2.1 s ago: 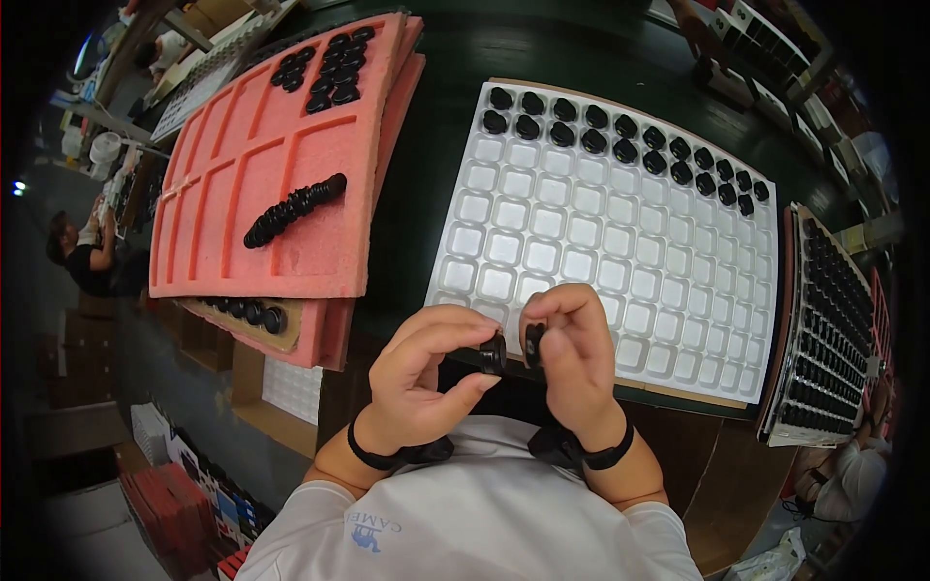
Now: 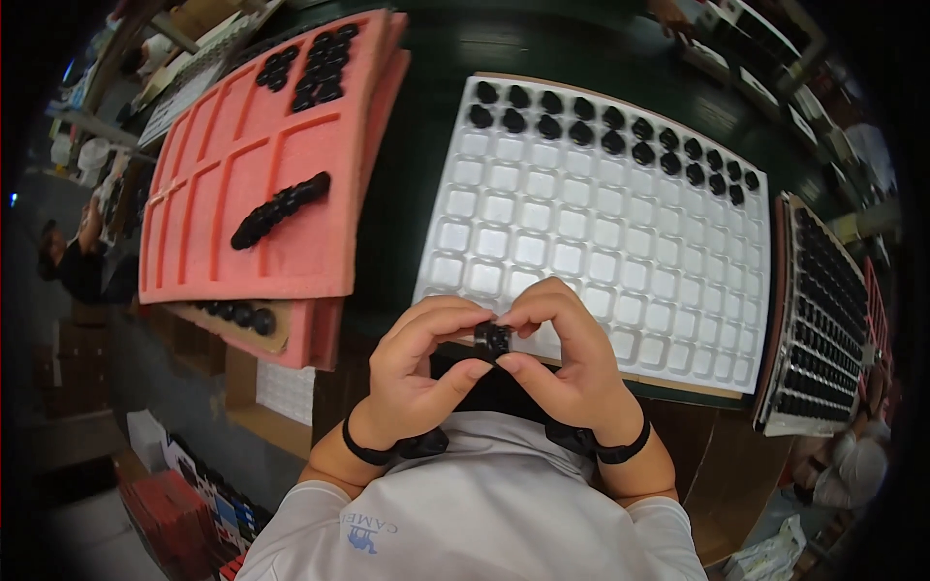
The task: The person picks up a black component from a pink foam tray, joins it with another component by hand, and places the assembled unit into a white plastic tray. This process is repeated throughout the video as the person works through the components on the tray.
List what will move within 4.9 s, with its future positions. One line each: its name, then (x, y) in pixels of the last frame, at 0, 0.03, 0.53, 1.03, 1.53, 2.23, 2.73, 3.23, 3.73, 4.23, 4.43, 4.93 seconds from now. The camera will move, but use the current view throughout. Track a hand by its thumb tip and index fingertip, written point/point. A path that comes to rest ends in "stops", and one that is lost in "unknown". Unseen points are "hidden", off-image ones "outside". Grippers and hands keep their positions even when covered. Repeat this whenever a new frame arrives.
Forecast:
black round component body: (487, 341) (491, 341) (734, 223) (745, 201) stops
black cap with logo: (501, 340) (506, 340) (737, 221) (747, 198) stops
black cap with logo: hidden hidden hidden hidden hidden (329, 184) (334, 220) (449, 339) (479, 328) (470, 335) (471, 336) (465, 348)
left hand: (482, 363)/(481, 312) (483, 361)/(483, 310) (489, 328)/(493, 292) (488, 329)/(493, 299) (475, 341)/(482, 328) (268, 195)/(271, 183) (301, 246)/(299, 211) (413, 329)/(455, 306) (479, 334)/(504, 318) (474, 346)/(502, 315) (466, 343)/(492, 319) (469, 369)/(446, 293)
right hand: (506, 360)/(513, 323) (510, 358)/(517, 322) (737, 229)/(744, 222) (746, 204)/(755, 201) (564, 191)/(558, 161) (335, 203)/(338, 167) (350, 244)/(340, 196) (440, 359)/(440, 314) (470, 354)/(476, 307) (466, 351)/(469, 310) (468, 349)/(470, 314) (485, 365)/(482, 324)

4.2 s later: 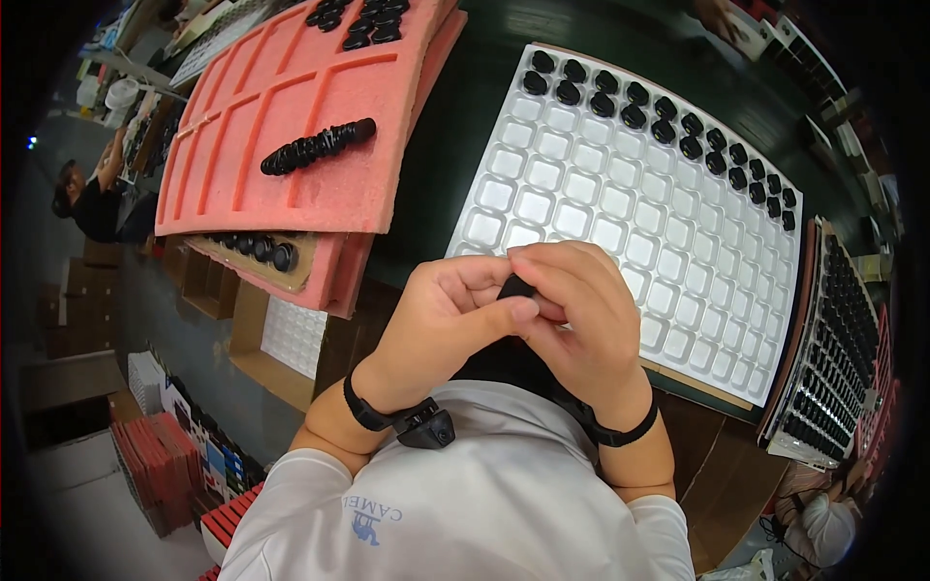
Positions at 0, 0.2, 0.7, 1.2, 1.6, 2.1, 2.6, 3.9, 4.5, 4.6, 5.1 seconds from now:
black cap with logo: (516, 290) (516, 292) (510, 303) (516, 320) (569, 312) (622, 301) (630, 303) (551, 315) (565, 301) (578, 298) (549, 290)
black round component body: (322, 24) (322, 24) (322, 24) (322, 24) (322, 24) (322, 24) (331, 29) (513, 313) (529, 305) (524, 302) (533, 301)
left hand: (519, 302)/(550, 276) (510, 299)/(539, 280) (509, 327)/(500, 241) (499, 340)/(518, 257) (500, 330)/(545, 266) (321, 6)/(322, 8) (330, 22)/(325, 26) (526, 357)/(517, 283) (532, 331)/(536, 271) (524, 330)/(534, 268) (531, 326)/(532, 269)
right hand: (506, 309)/(521, 263) (509, 307)/(522, 266) (526, 325)/(532, 280) (526, 334)/(530, 295) (568, 329)/(583, 298) (633, 311)/(634, 286) (640, 309)/(634, 288) (556, 316)/(551, 286) (568, 291)/(562, 270) (587, 277)/(568, 267) (549, 296)/(548, 268)

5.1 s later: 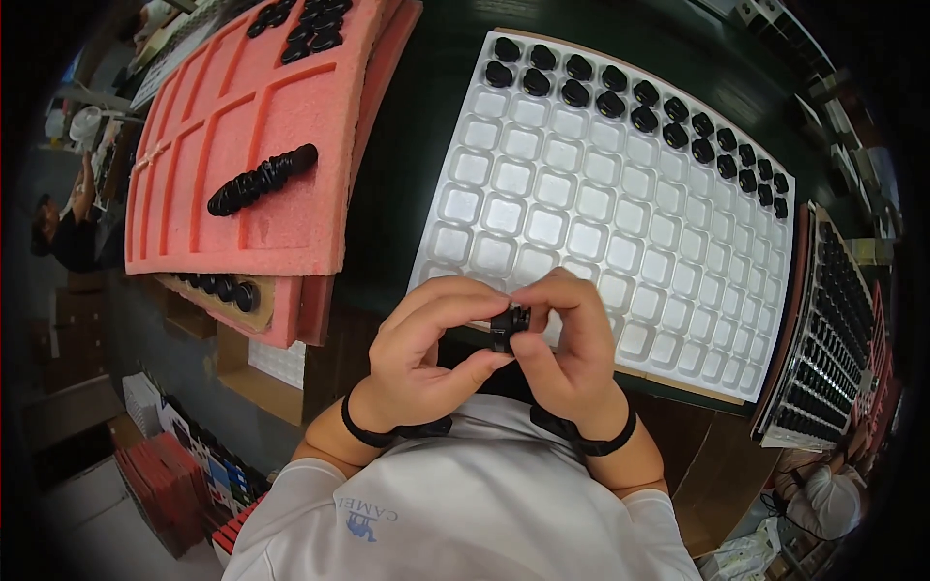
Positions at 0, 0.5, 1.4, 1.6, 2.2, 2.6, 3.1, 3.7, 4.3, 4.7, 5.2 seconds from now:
black cap with logo: (519, 321) (525, 335) (518, 337) (518, 332) (509, 201) (504, 103) hidden hidden (489, 101) stops
black round component body: (503, 330) (508, 340) (500, 339) (502, 332) (499, 207) (501, 106) hidden hidden (489, 103) stops
black cap with logo: hidden hidden hidden hidden (305, 162) (305, 162) (305, 162) (313, 160) (512, 277) (610, 337) (572, 334)
black round component body: (295, 54) (295, 54) (295, 54) (295, 54) (295, 54) (295, 54) (295, 54) (295, 54) (304, 58) (301, 41) (363, 367)
right hand: (519, 328)/(517, 296) (538, 330)/(527, 306) (523, 364)/(528, 304) (511, 359)/(524, 316) (520, 211)/(522, 182) (501, 104)/(517, 90) (365, 130)/(365, 102) (342, 174)/(314, 140) (529, 306)/(507, 246) (617, 350)/(608, 308) (585, 339)/(566, 304)

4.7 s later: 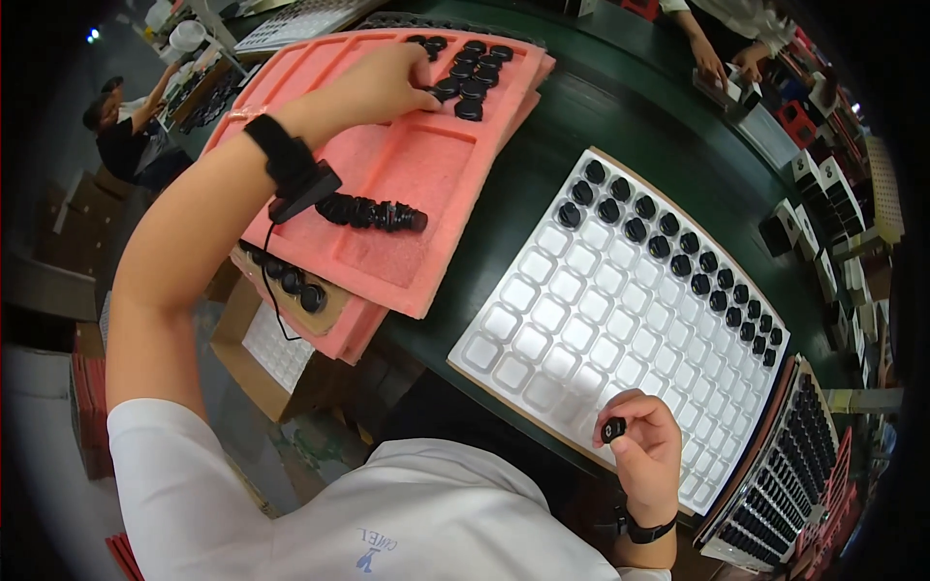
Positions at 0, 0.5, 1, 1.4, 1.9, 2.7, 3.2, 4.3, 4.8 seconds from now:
black cap with logo: (613, 430) (587, 421) (567, 408) (537, 406) (543, 416) (536, 424) (535, 421) (577, 349) (602, 227)
black round component body: (445, 92) (446, 402) (525, 387) (523, 404) (527, 413) (522, 423) (523, 420) (565, 349) (599, 230)
left hand: (433, 101)/(421, 87) (445, 413)/(451, 391) (521, 403)/(540, 367) (519, 431)/(527, 378) (520, 437)/(534, 391) (514, 445)/(533, 402) (515, 438)/(532, 395) (528, 408)/(540, 360) (521, 404)/(538, 369)
right hand: (614, 441)/(615, 409) (595, 428)/(585, 398) (579, 409)/(564, 384) (542, 422)/(546, 391) (548, 416)/(554, 385) (546, 414)/(545, 392) (551, 408)/(546, 387) (579, 369)/(588, 345) (605, 233)/(619, 226)

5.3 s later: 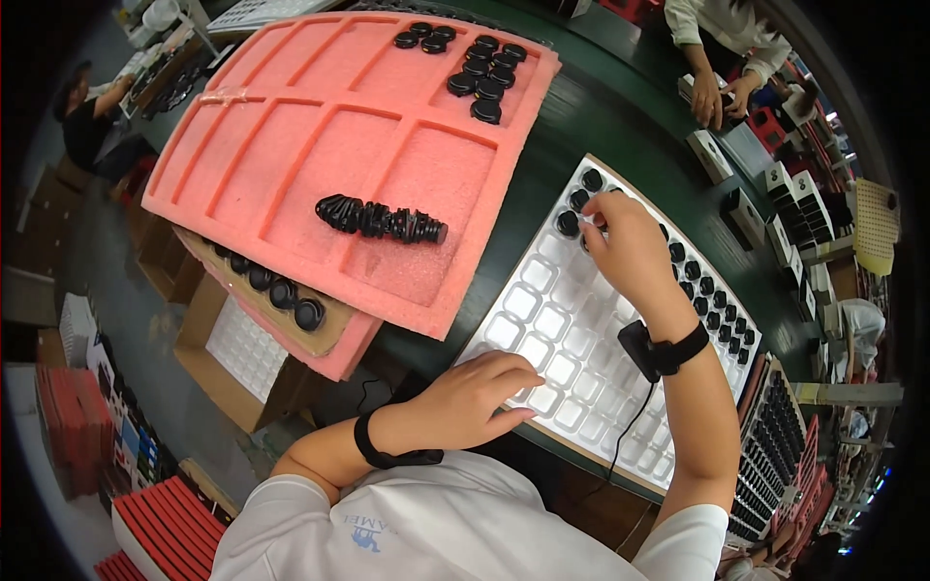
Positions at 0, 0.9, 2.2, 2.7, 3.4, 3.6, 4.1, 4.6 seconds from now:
black round component body: (485, 112) (485, 112) (486, 108) (473, 115) (507, 99) (502, 223) (545, 428) (572, 424)
black cap with logo: hidden hidden hidden hidden hidden hidden (559, 433) (579, 424)
left hand: (523, 416)/(539, 383) (512, 422)/(530, 385) (467, 325)/(448, 268) (460, 310)/(450, 279) (433, 334)/(432, 316) (462, 395)/(463, 359) (541, 445)/(563, 402) (561, 444)/(581, 396)
right hand: (588, 230)/(593, 212) (565, 236)/(569, 216) (504, 106)/(498, 88) (524, 171)/(527, 145) (515, 111)/(509, 87) (526, 243)/(514, 208) (552, 446)/(559, 421) (568, 434)/(588, 408)

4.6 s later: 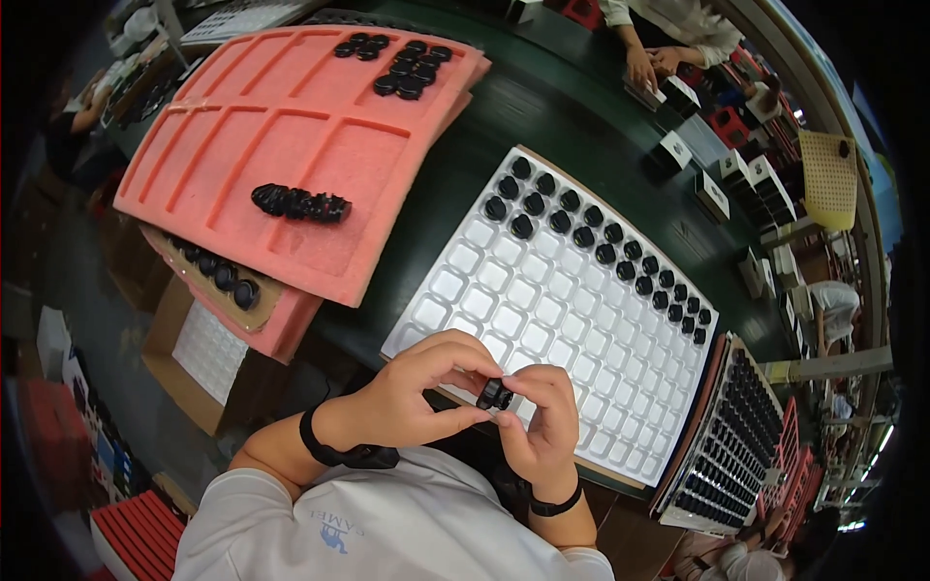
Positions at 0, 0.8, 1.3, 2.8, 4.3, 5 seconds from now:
black round component body: (490, 394) (498, 380) (504, 388) (494, 379) (549, 244) (549, 244)
black cap with logo: (503, 397) (534, 392) (517, 385) (508, 382) (551, 243) (551, 243)
left hand: (485, 417)/(500, 367) (492, 407)/(498, 355) (497, 418)/(505, 368) (490, 410)/(497, 356) (412, 395)/(427, 363) (272, 313)/(282, 282)
right hand: (495, 409)/(509, 379) (552, 390)/(538, 361) (529, 392)/(527, 363) (497, 396)/(513, 367) (396, 231)/(397, 191) (340, 238)/(339, 177)

